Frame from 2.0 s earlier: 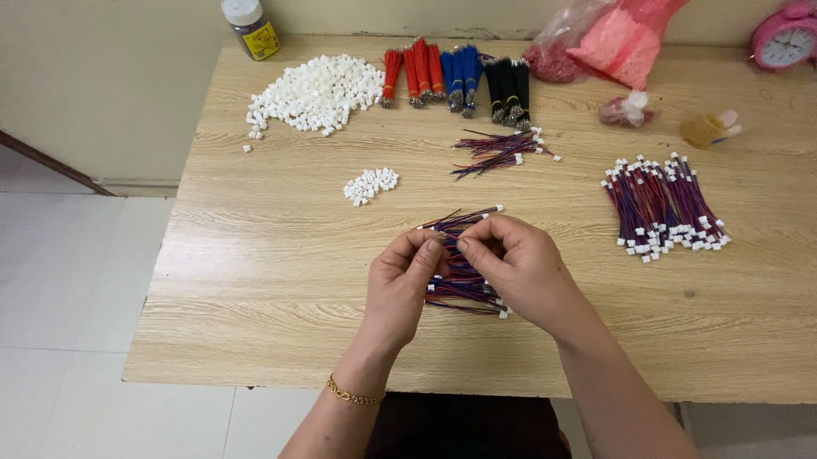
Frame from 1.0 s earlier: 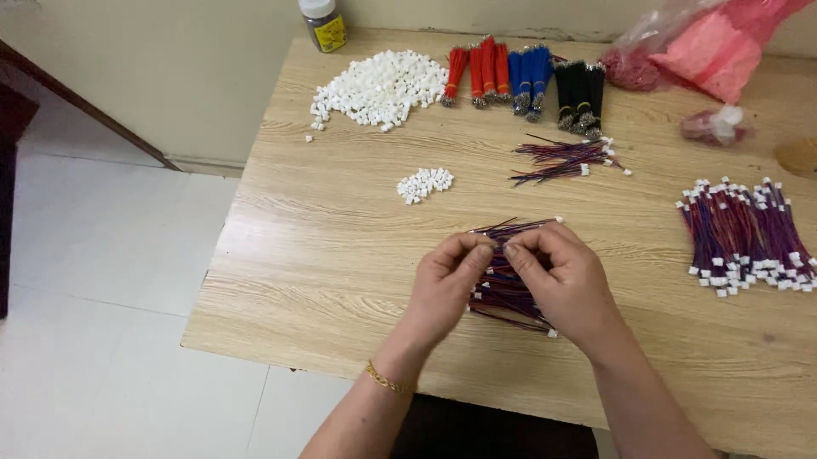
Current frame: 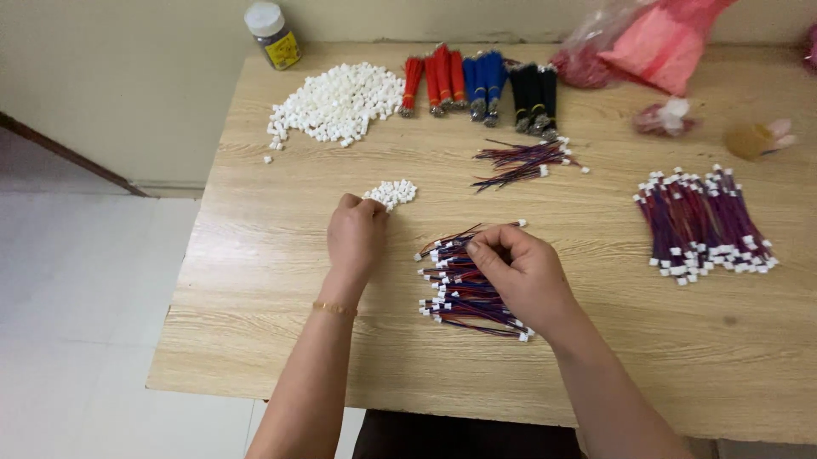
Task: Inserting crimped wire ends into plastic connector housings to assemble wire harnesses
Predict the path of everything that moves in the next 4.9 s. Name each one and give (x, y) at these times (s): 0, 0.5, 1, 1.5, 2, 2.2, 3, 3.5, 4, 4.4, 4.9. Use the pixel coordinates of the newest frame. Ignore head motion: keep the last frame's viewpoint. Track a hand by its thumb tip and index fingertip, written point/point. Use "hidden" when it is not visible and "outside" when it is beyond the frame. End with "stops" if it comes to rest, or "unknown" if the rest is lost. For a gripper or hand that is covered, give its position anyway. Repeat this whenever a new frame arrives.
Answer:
red and blue wire harness: (465, 246) (470, 272) (468, 280) (465, 283) (464, 278) (464, 278) (463, 278) (464, 280) (461, 277) stops
left hand: (382, 216)/(380, 211) (440, 267)/(454, 258) (442, 270)/(457, 266) (449, 279)/(455, 276) (450, 276)/(456, 275) (451, 278)/(460, 273) (439, 270)/(451, 267) (441, 273)/(454, 269) (449, 271)/(459, 268) (439, 255)/(451, 253) (439, 259)/(450, 256)
right hand: (474, 246)/(471, 249) (485, 275)/(478, 280) (481, 282)/(478, 289) (473, 284)/(470, 287) (476, 282)/(469, 281) (477, 278)/(471, 282) (478, 282)/(472, 284) (473, 286)/(474, 295) (468, 282)/(467, 285) (465, 279)/(460, 279) (466, 286)/(469, 287)

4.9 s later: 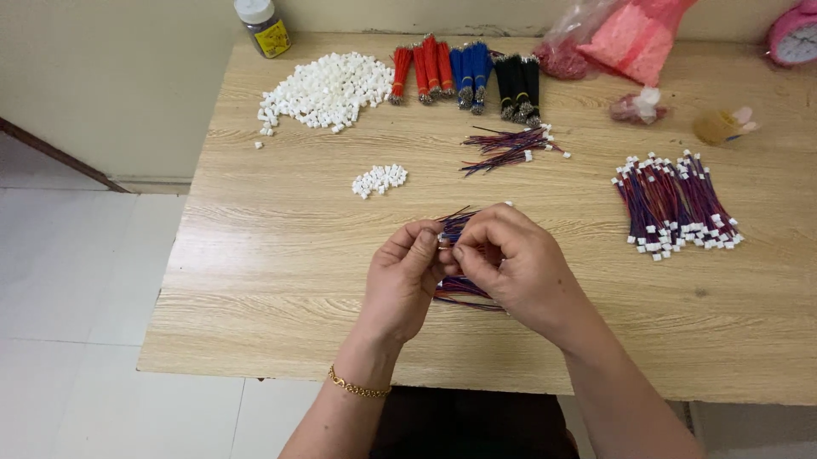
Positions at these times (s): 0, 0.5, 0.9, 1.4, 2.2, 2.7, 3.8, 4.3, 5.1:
red and blue wire harness with white plug: hidden hidden hidden hidden hidden hidden (493, 219) (436, 231) (373, 243)
single black wire: hidden hidden hidden hidden hidden hidden hidden (386, 297) (417, 211)
left hand: (431, 231)/(441, 228) (431, 235)/(441, 233) (434, 237)/(442, 235) (435, 229)/(441, 225) (428, 237)/(433, 231) (426, 243)/(432, 238) (483, 229)/(489, 213) (419, 234)/(429, 230) (365, 252)/(375, 258)
right hand: (458, 251)/(460, 252) (459, 245)/(467, 250) (458, 239)/(465, 245) (473, 209)/(474, 211) (522, 152)/(530, 156) (502, 159)/(507, 145) (493, 216)/(483, 194) (437, 229)/(422, 212) (450, 204)/(454, 201)

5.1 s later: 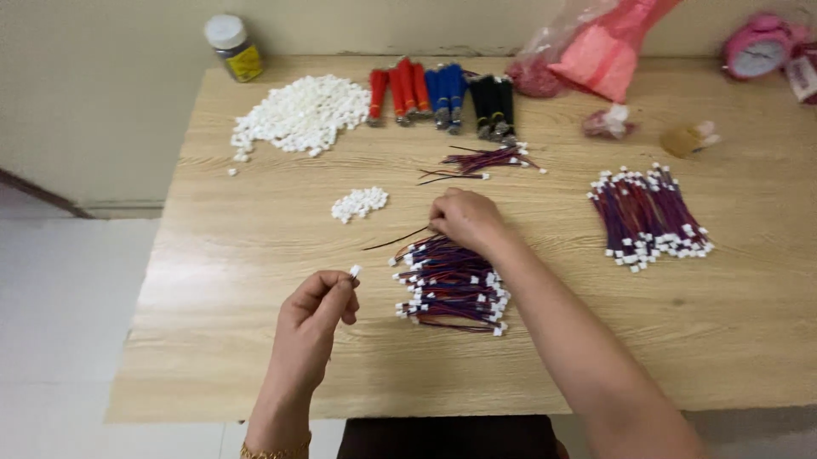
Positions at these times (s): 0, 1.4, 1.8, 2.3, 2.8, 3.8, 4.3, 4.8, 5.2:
red and blue wire harness with white plug: (354, 274) (389, 285) (392, 290) (396, 292) (398, 295) (452, 288) (463, 283) (468, 275) (474, 269)
single black wire: (397, 240) (718, 194) (718, 204) (707, 196) (711, 197) (722, 221) stops
left hand: (346, 284)/(357, 289) (383, 291)/(389, 294) (386, 297)/(392, 298) (390, 299)/(395, 301) (391, 302)/(396, 303) (445, 295)/(451, 297) (436, 302)/(443, 301) (425, 296)/(430, 296) (420, 291)/(428, 292)
right hand: (431, 225)/(435, 222) (726, 228)/(735, 225) (731, 237)/(736, 229) (705, 228)/(713, 230) (722, 231)/(719, 245) (462, 279)/(458, 286) (493, 264)/(492, 272) (516, 254)/(512, 265) (520, 259)/(545, 227)

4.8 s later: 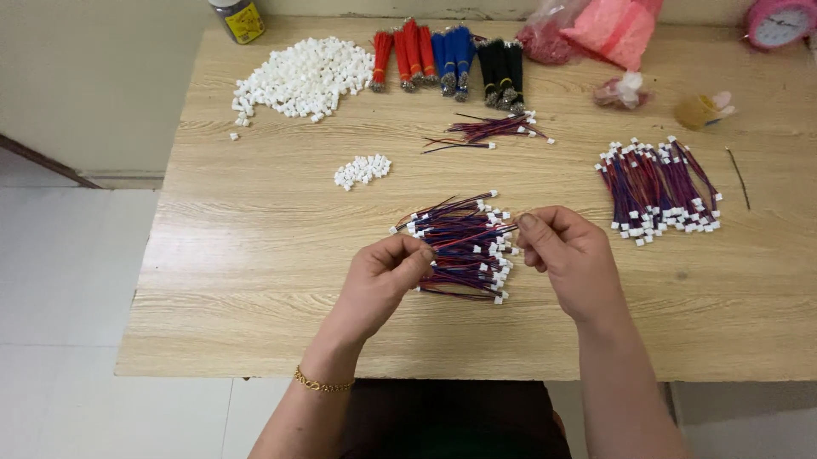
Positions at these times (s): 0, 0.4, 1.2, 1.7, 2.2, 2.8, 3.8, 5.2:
red and blue wire harness with white plug: (475, 237) (481, 231) (446, 233) (445, 238) (445, 234) (444, 234) (440, 238) (435, 236)
left hand: (430, 257)/(435, 258) (426, 252)/(433, 253) (426, 246)/(426, 233) (441, 243)/(441, 243) (437, 237)/(441, 235) (434, 237)/(441, 237) (427, 232)/(430, 237) (422, 234)/(433, 238)
right hand: (524, 216)/(519, 228) (529, 218)/(556, 185) (465, 234)/(459, 238) (458, 242)/(455, 244) (457, 236)/(455, 240) (454, 240)/(449, 249) (453, 234)/(442, 234) (451, 236)/(451, 244)

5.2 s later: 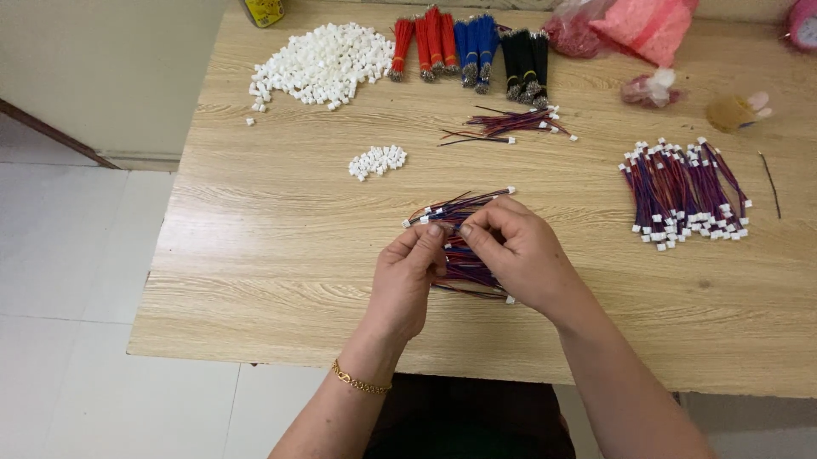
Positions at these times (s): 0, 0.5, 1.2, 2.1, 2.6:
red and blue wire harness with white plug: (451, 229) (451, 232) (446, 225) (447, 246) (450, 255)
left hand: (437, 227)/(448, 232) (438, 231)/(444, 233) (365, 186)/(350, 180) (423, 238)/(435, 232) (425, 245)/(433, 239)
right hand: (467, 230)/(466, 238) (464, 232)/(461, 241) (462, 228)/(455, 234) (459, 246)/(460, 255) (462, 255)/(464, 267)

